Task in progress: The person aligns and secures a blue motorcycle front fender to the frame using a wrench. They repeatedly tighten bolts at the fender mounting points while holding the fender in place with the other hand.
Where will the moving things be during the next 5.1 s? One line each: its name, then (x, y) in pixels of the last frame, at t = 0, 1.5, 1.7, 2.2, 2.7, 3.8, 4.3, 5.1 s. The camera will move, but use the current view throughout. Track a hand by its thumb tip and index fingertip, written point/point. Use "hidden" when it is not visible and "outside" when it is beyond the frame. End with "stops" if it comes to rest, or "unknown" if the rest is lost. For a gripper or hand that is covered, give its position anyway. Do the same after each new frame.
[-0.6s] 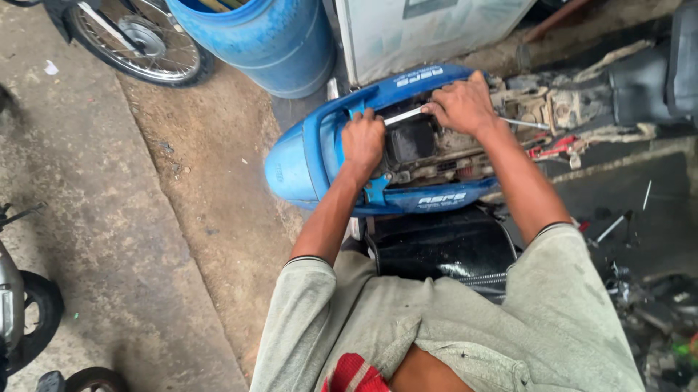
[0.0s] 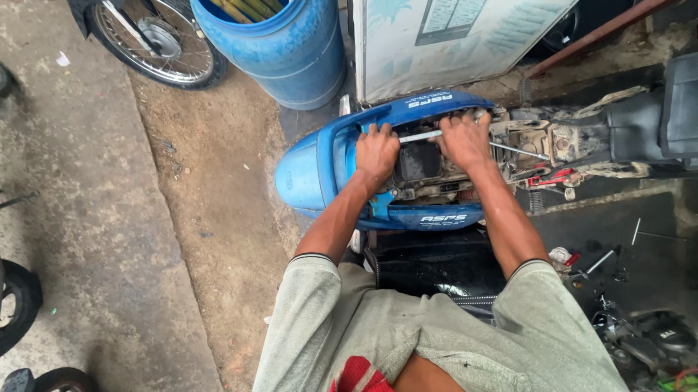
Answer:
silver ring wrench: (434, 134) (419, 138) (410, 125) (412, 132) (364, 162) (320, 174) (371, 153) (407, 141)
left hand: (392, 142)/(393, 140) (371, 140)/(372, 139) (363, 141)/(365, 141) (371, 146)/(372, 148) (337, 153)/(343, 142) (291, 169)/(292, 161) (331, 165)/(330, 152) (378, 136)/(378, 138)
right hand: (435, 134)/(444, 126) (424, 138)/(435, 139) (411, 124)/(420, 122) (408, 135)/(419, 123) (397, 152)/(392, 155) (372, 143)/(376, 141) (384, 126)/(380, 129) (401, 137)/(409, 139)

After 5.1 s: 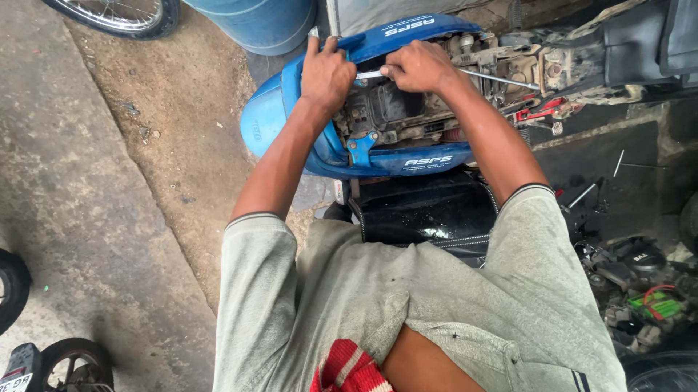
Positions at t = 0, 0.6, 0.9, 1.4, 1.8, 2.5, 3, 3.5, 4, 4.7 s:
silver ring wrench: (384, 73) (366, 129) (389, 95) (393, 76) (385, 109) (373, 121) (393, 65) (387, 95) (385, 91) (384, 60)
left hand: (350, 68)/(351, 72) (347, 76)/(349, 78) (345, 72)/(349, 68) (353, 69)/(355, 72) (344, 79)/(347, 77) stops
right hand: (377, 69)/(387, 71) (373, 140)/(384, 140) (397, 98)/(414, 111) (385, 73)/(413, 78) (392, 114)/(407, 129) (385, 123)/(395, 133) (403, 43)/(416, 51) (388, 94)/(408, 100) (390, 88)/(415, 99) (377, 62)/(397, 45)

